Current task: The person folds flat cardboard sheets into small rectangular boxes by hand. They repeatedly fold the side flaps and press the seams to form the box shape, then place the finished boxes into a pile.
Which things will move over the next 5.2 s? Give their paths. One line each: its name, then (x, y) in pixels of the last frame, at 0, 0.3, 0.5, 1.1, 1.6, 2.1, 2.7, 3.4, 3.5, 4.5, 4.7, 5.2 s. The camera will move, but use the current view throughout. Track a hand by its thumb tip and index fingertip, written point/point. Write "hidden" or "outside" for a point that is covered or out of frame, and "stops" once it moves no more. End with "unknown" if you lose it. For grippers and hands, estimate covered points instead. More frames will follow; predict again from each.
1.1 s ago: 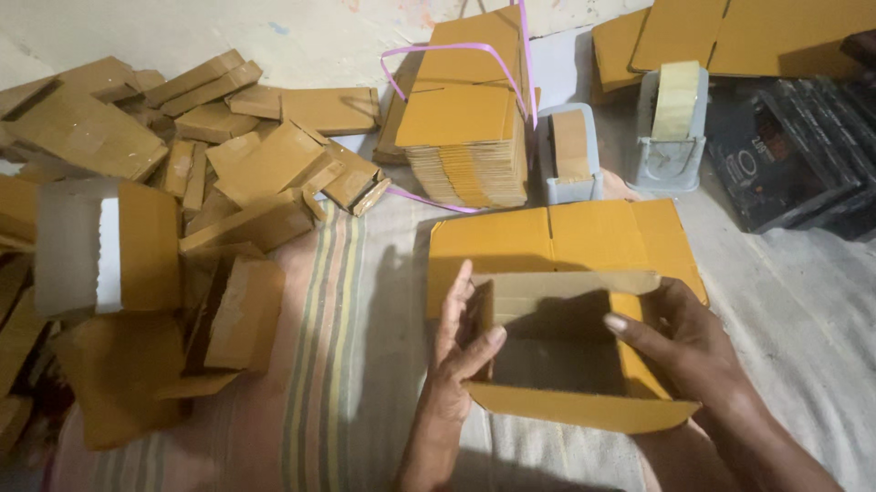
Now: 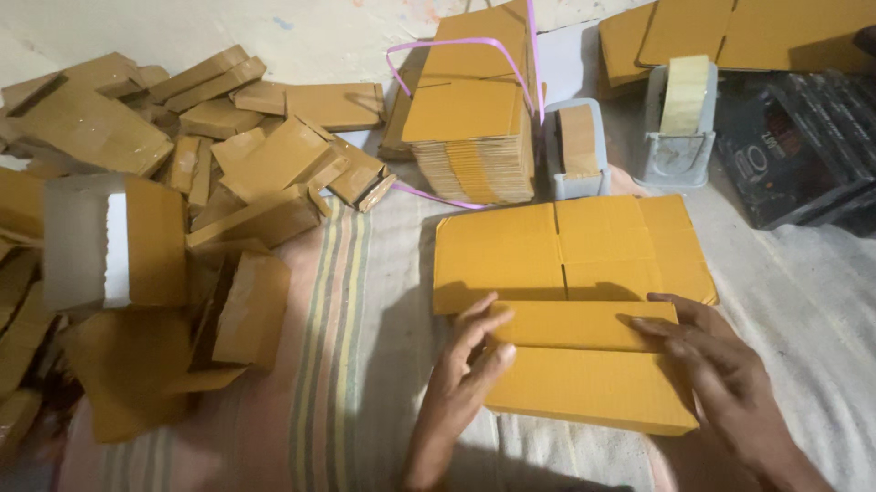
left hand: (506, 351)/(507, 314) (493, 343)/(503, 296) (451, 346)/(489, 300) (557, 359)/(545, 317) (529, 323)/(504, 281) (597, 334)/(578, 287) (597, 326)/(546, 291) (560, 303)/(542, 314) (563, 303)/(546, 310) (565, 306)/(549, 306) (564, 312)/(550, 319) (560, 384)/(527, 327)
right hand: (681, 352)/(646, 327) (624, 372)/(641, 297) (503, 381)/(514, 302) (615, 376)/(641, 301) (617, 381)/(636, 313) (633, 375)/(631, 303) (600, 399)/(618, 317) (592, 322)/(608, 309) (595, 323)/(610, 313) (580, 332)/(596, 314) (574, 334)/(584, 302) (592, 320)/(606, 307)

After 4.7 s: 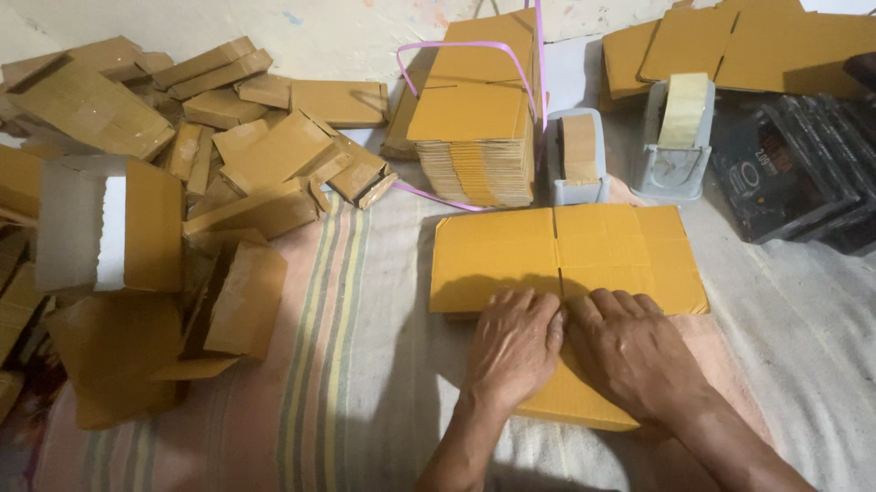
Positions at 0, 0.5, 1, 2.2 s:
left hand: (559, 316)/(544, 323) (553, 386)/(521, 329) (582, 439)/(559, 336) (630, 429)/(592, 335)
right hand: (568, 337)/(579, 306) (586, 325)/(600, 313) (582, 429)/(591, 345) (633, 365)/(635, 297)

